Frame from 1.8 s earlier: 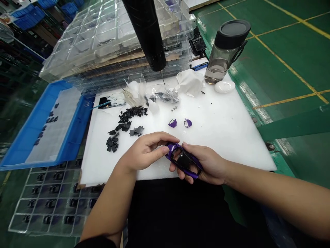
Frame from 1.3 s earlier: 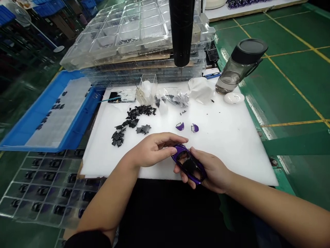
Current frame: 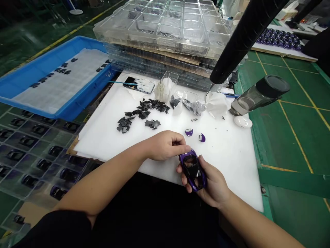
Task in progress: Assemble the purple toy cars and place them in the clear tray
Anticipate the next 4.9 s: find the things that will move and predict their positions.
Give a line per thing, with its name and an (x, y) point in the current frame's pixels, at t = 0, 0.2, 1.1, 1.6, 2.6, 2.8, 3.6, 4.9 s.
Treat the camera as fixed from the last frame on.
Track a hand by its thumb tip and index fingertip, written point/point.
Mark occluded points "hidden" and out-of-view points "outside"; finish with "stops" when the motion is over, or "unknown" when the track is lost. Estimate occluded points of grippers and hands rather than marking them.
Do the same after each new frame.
purple toy car body: (192, 170) (192, 171) (193, 172) (195, 172) (207, 164) stops
left hand: (193, 149)/(183, 153) (192, 151)/(176, 152) (196, 148)/(178, 156) (196, 147)/(178, 155) (194, 170)/(200, 145) (193, 170)/(200, 148) (192, 167)/(203, 149) (192, 168)/(199, 148)
right hand: (197, 153)/(181, 163) (196, 153)/(180, 164) (198, 156)/(184, 168) (199, 156)/(185, 166) (197, 172)/(212, 153) (196, 173)/(214, 154) (196, 171)/(214, 159) (197, 172)/(216, 156)

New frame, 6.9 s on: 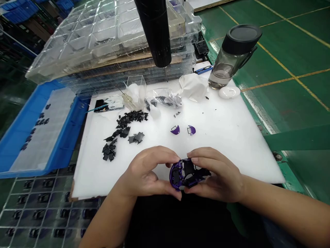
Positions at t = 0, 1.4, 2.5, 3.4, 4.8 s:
purple toy car body: (188, 174) (190, 172) (180, 162) (182, 162) (197, 160)
purple toy car door: (175, 130) (175, 130) (175, 130) (179, 132) (187, 151)
left hand: (185, 202)/(180, 160) (184, 198)/(181, 157) (134, 143)/(133, 137) (175, 135)/(176, 131) (181, 166)/(190, 170)
right hand: (189, 192)/(192, 162) (188, 190)/(196, 163) (181, 172)/(178, 155) (181, 174)/(179, 156) (186, 171)/(189, 149)

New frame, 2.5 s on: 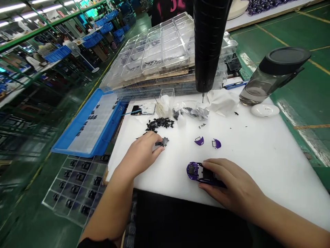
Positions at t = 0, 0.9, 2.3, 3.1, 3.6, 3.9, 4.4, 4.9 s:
purple toy car body: (205, 174) (207, 174) (225, 176) (229, 177) (216, 172) (215, 172) (216, 174) (216, 175)
purple toy car door: (199, 141) (204, 144) (214, 164) (217, 166) (203, 147) (201, 146) stops
left hand: (162, 147)/(161, 141) (200, 146)/(202, 142) (209, 177)/(218, 183) (216, 181)/(223, 187) (201, 156)/(208, 158) (198, 151)/(202, 154) stops
right hand: (205, 184)/(204, 166) (205, 186)/(205, 168) (211, 184)/(217, 162) (215, 181)/(218, 162) (211, 186)/(220, 162) (212, 187)/(222, 164) (214, 187)/(226, 167) (215, 189)/(227, 169)

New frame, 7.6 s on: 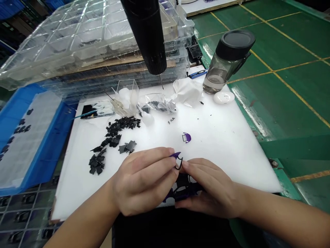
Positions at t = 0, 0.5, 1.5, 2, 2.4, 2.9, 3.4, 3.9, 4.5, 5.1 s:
purple toy car body: (184, 187) (182, 188) (186, 192) (184, 193) (182, 194) (183, 194) (182, 194) (182, 183) (177, 184) (177, 185)
purple toy car door: (176, 160) (177, 159) (178, 164) (178, 164) (178, 163) (180, 163) (180, 164) (173, 150) (170, 153) (170, 154)
left hand: (168, 174)/(174, 178) (171, 167)/(176, 173) (168, 179)/(176, 181) (170, 175)/(175, 178) (172, 173)/(174, 177) (173, 173)/(176, 178) (174, 175)/(177, 180) (170, 156)/(172, 159) (167, 162)/(169, 162) (167, 164)/(170, 164)
right hand: (183, 206)/(184, 164) (184, 207)/(184, 165) (183, 212)/(183, 169) (183, 215)/(183, 169) (184, 216)/(183, 170) (184, 213)/(184, 171) (184, 216)/(184, 171) (188, 207)/(186, 154) (187, 209)/(180, 155) (185, 205)/(181, 164)

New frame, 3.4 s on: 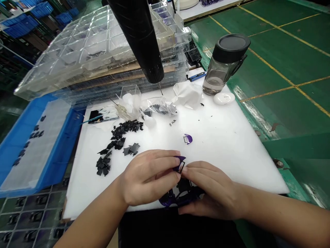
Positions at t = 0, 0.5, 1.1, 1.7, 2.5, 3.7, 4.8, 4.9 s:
purple toy car body: (183, 193) (182, 182) (178, 184) (177, 184) (180, 181) (181, 177) stops
purple toy car door: (179, 164) (172, 151) (170, 154) (170, 155) (172, 149) (171, 146) stops
left hand: (174, 174)/(177, 180) (170, 157)/(172, 159) (167, 163)/(169, 162) (168, 165)/(170, 164) (170, 156)/(171, 157) (169, 151)/(171, 151) stops
right hand: (185, 215)/(183, 170) (189, 206)/(184, 155) (187, 208)/(179, 156) (186, 204)/(180, 164) (181, 193)/(192, 185) (182, 192)/(187, 175) (182, 192)/(188, 173) (182, 192)/(189, 172)

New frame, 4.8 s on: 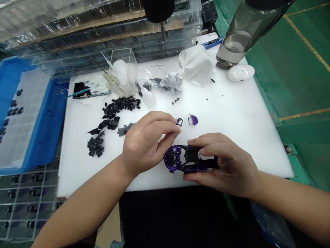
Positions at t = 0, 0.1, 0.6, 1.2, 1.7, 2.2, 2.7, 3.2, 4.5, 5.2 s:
purple toy car body: (190, 159) (191, 158) (222, 128) (205, 152) (196, 157) (194, 156) (195, 153) (193, 158) (198, 174) (195, 175)
purple toy car door: (179, 122) (178, 121) (176, 125) hidden hidden hidden hidden hidden (175, 120) (157, 118)
left hand: (176, 129)/(181, 128) (175, 128)/(180, 128) (176, 120)/(176, 121) (193, 122)/(192, 122) (190, 125)/(188, 139) (191, 125)/(186, 138) (185, 124)/(185, 135) (176, 120)/(178, 135) (177, 125)/(176, 115) (137, 109)/(175, 105)
right hand: (188, 176)/(200, 156) (188, 176)/(201, 155) (242, 119)/(215, 120) (211, 128)/(188, 140) (201, 132)/(184, 146) (198, 131)/(182, 146) (198, 129)/(183, 144) (195, 135)/(181, 149) (193, 152)/(188, 172) (188, 153)/(183, 172)

